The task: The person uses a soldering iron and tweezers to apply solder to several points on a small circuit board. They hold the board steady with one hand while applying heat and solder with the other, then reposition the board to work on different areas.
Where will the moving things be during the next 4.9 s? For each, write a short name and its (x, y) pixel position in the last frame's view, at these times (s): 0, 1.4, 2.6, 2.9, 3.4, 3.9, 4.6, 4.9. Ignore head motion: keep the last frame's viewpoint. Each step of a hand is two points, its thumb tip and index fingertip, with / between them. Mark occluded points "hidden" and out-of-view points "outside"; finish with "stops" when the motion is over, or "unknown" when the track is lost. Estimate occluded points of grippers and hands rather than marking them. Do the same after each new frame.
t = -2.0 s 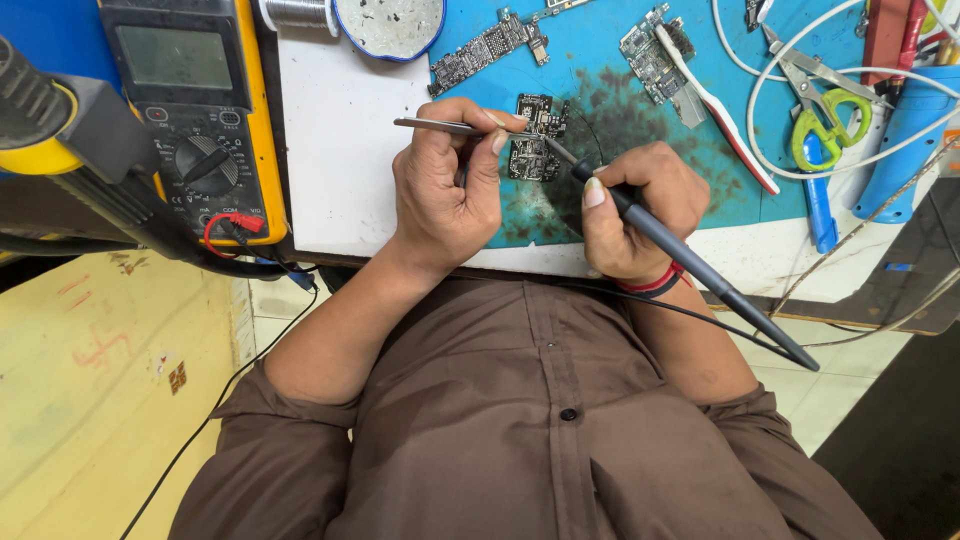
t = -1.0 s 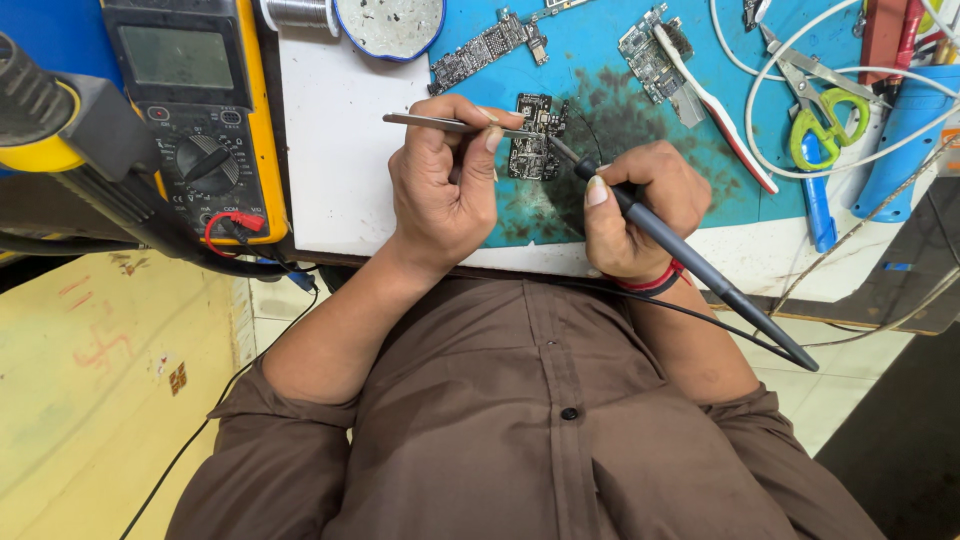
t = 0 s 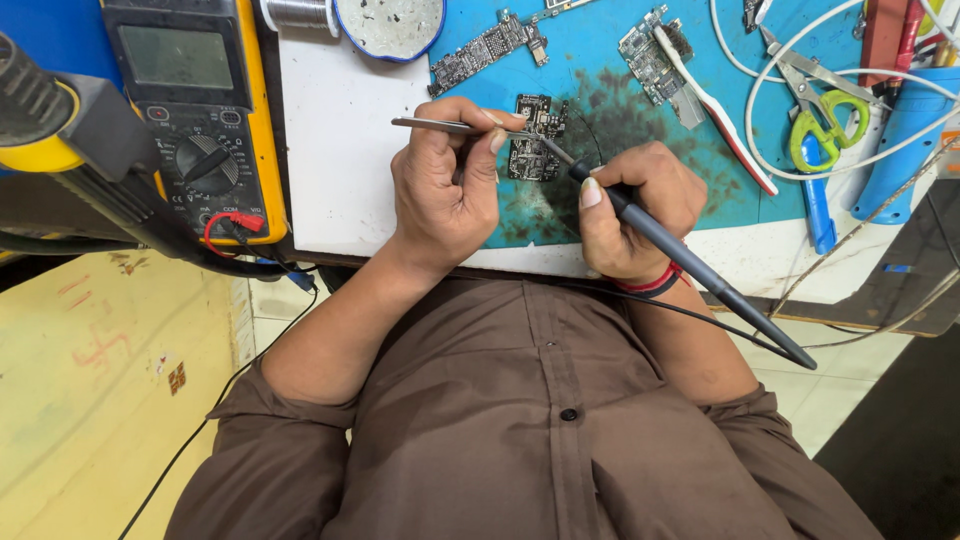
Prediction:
gray soldering iron: (666, 243) (665, 244) (667, 245) (669, 244) (686, 222) (679, 219) stops
right hand: (591, 180)/(603, 183) (589, 178)/(602, 181) (590, 177)/(603, 183) (593, 179)/(608, 182) (616, 172)/(618, 164) (608, 166)/(612, 167) stops

